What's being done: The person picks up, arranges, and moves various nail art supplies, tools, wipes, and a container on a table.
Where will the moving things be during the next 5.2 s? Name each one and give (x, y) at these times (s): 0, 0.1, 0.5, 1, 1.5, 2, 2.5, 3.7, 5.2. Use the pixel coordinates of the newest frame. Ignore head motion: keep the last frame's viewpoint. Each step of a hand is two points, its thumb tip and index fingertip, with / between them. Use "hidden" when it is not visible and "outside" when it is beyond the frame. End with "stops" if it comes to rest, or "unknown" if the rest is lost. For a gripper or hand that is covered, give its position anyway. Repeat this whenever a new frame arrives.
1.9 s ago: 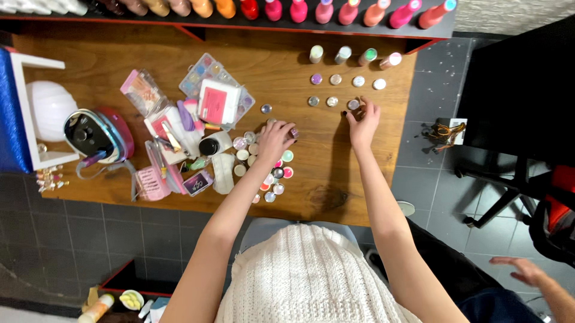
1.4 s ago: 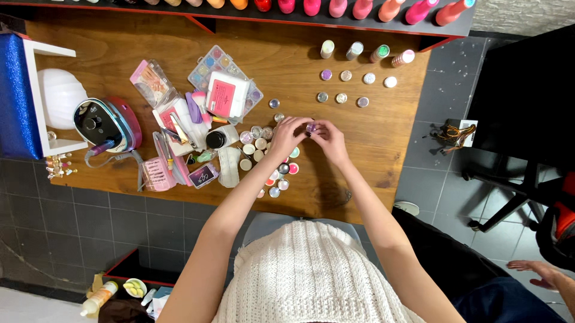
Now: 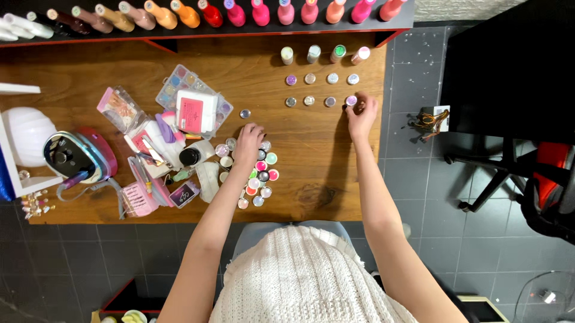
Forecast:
small gold glitter jar: hidden hidden (280, 135) (289, 126) stops
small silver glitter jar: (250, 128) (250, 128) (250, 128) (250, 128) (252, 128) (268, 132) (302, 128) (309, 122) (309, 122)
small blue glitter jar: (244, 114) (244, 114) (244, 114) (244, 114) (244, 114) (244, 114) (244, 114) (285, 136) (330, 123)
left hand: (263, 134)/(263, 129) (265, 131)/(264, 126) (275, 131)/(275, 130) (262, 139)/(261, 132) (260, 135)/(247, 125) (270, 136)/(269, 127) (263, 135)/(265, 128) (282, 136)/(285, 132) (258, 147)/(260, 139)
right hand: (349, 107)/(357, 93) (347, 107)/(359, 95) (285, 143)/(285, 127) (288, 134)/(289, 121) (292, 132)/(293, 117) (275, 144)/(274, 125) (300, 134)/(304, 123) (284, 144)/(284, 130) (325, 131)/(333, 115)

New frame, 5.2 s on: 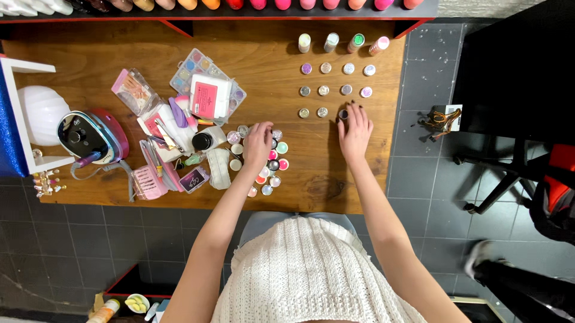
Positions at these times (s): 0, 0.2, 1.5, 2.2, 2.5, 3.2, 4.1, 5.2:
clear jar of pale lilac glitter: (277, 135) (277, 135) (277, 135) (277, 135) (277, 135) (277, 135) (277, 135) (290, 124)
black gel pot: (273, 143) (273, 143) (295, 153) (289, 156) stops
black gel pot: (272, 165) (272, 165) (272, 165) (272, 165) (271, 166) (297, 157) hidden hidden
left hand: (270, 135)/(272, 127) (260, 137)/(262, 129) (245, 168)/(243, 158) (239, 182)/(236, 172) (239, 186)/(237, 174) (225, 194)/(225, 187) (253, 187)/(254, 172) (269, 149)/(273, 137)
right hand: (339, 121)/(347, 105) (334, 130)/(341, 114) (295, 154)/(295, 146) (281, 163)/(279, 153) (274, 174)/(264, 163) (295, 167)/(291, 154) (269, 176)/(260, 159) (292, 151)/(284, 132)

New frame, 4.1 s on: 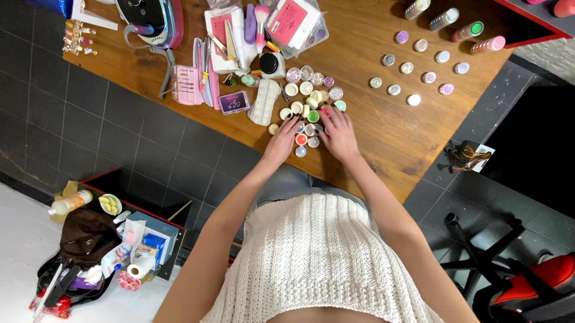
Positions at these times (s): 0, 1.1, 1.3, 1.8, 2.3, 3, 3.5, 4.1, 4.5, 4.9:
small purple glitter jar: (328, 82) (328, 82) (328, 82) (328, 82) (328, 82) (327, 75) (399, 101) (436, 109) (439, 112) (434, 112)
clear jar of pale lilac glitter: (335, 93) (354, 90) (357, 100) (359, 104) (362, 109) stops
left hand: (293, 136)/(302, 121) (328, 104)/(338, 94) (323, 110)/(334, 98) (310, 120)/(318, 111) (297, 122)/(306, 113) (306, 103)/(312, 95) (328, 104)/(336, 98) (353, 126)/(367, 112) (356, 117)/(368, 101) (360, 117)/(372, 103)
right hand: (317, 131)/(317, 110) (348, 116)/(351, 94) (354, 122)/(356, 104) (355, 116)/(363, 97) (357, 114)/(364, 99) (324, 80)/(324, 72) (396, 104)/(406, 91) (432, 108)/(443, 108) (436, 112)/(450, 107) (431, 113)/(445, 103)

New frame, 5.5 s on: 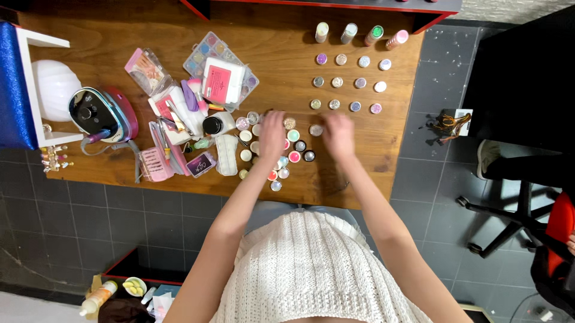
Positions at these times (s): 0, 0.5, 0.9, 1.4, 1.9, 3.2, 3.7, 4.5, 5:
clear jar of gold flakes: (289, 123) (284, 119) (303, 123) (326, 152) (332, 151) (346, 143) (351, 131) (334, 128) (336, 126)
clear jar of rose-silver glitter: (252, 118) hidden hidden hidden hidden (287, 124) (291, 134) stops
left hand: (283, 128)/(284, 112) (263, 124)/(269, 113) (276, 119)/(276, 112) (272, 124)/(282, 115) (271, 126)/(281, 116) (284, 136)/(289, 119) (290, 144)/(296, 125) stops
right hand: (325, 125)/(322, 115) (288, 126)/(281, 119) (306, 129)/(307, 118) (327, 162)/(332, 152) (332, 160)/(337, 150) (344, 150)/(350, 138) (348, 139)/(356, 125) (316, 142)/(310, 127) (329, 147)/(335, 129)

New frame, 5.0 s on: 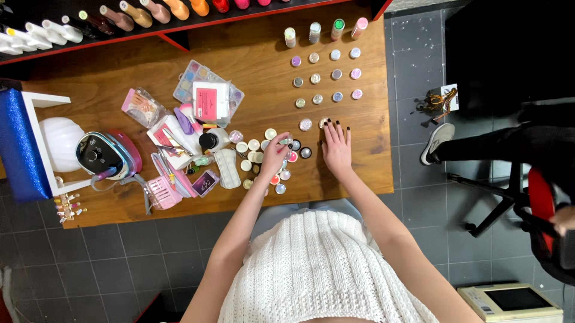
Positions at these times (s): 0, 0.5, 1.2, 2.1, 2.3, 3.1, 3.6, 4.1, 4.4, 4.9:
clear jar of rose-silver glitter: (285, 141) (306, 141) (330, 134) (346, 120) (346, 119) (346, 119) (343, 120) (349, 116) stops
clear jar of pale pink glitter: hidden (304, 153) (310, 154) (305, 160) (306, 155) (352, 137) hidden hidden hidden hidden
left hand: (289, 148)/(288, 131) (306, 144)/(305, 132) (315, 145)/(314, 135) (307, 152)/(308, 146) (306, 144)/(309, 142) (314, 142)/(319, 126) (323, 147)/(328, 126) (309, 149)/(308, 127) stops
right hand: (323, 144)/(324, 125) (307, 143)/(305, 129) (329, 136)/(333, 127) (345, 128)/(346, 122) (328, 140)/(327, 133) (356, 131)/(347, 133) (346, 138)/(346, 119) (348, 142)/(346, 120) (339, 145)/(332, 126) (349, 143)/(348, 119)

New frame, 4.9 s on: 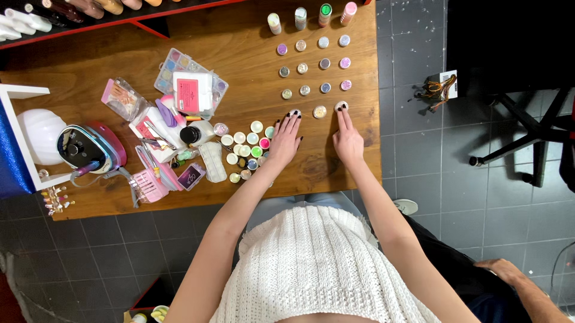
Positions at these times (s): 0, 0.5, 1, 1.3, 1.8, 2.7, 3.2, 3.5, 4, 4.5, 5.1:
clear jar of pale pink glitter: hidden (345, 137) (330, 139) (314, 139) (303, 135) stops
clear jar of pink glitter: (220, 129) (220, 129) (220, 129) (220, 129) (220, 129) (256, 140) (279, 146) (315, 136) (328, 130) stops
clear jar of peach-pink glitter: hidden hidden hidden hidden hidden hidden hidden hidden (289, 148) (308, 152) (358, 125)
left hand: (300, 138)/(300, 117) (300, 146)/(298, 130) (289, 153)/(293, 139) (286, 157)/(291, 140) (249, 156)/(245, 142) (242, 125)/(243, 117) (279, 147)/(281, 134) (280, 149)/(282, 138) (286, 146)/(293, 141) (308, 149)/(309, 146) (296, 151)/(305, 135)
right hand: (338, 135)/(337, 110) (333, 131)/(337, 131) (330, 141)/(328, 128) (305, 144)/(307, 134) (302, 145)/(298, 131) (293, 149)/(291, 139) (279, 156)/(279, 138) (314, 143)/(319, 131) (327, 137)/(334, 121) (307, 161)/(307, 146) (355, 132)/(362, 118)

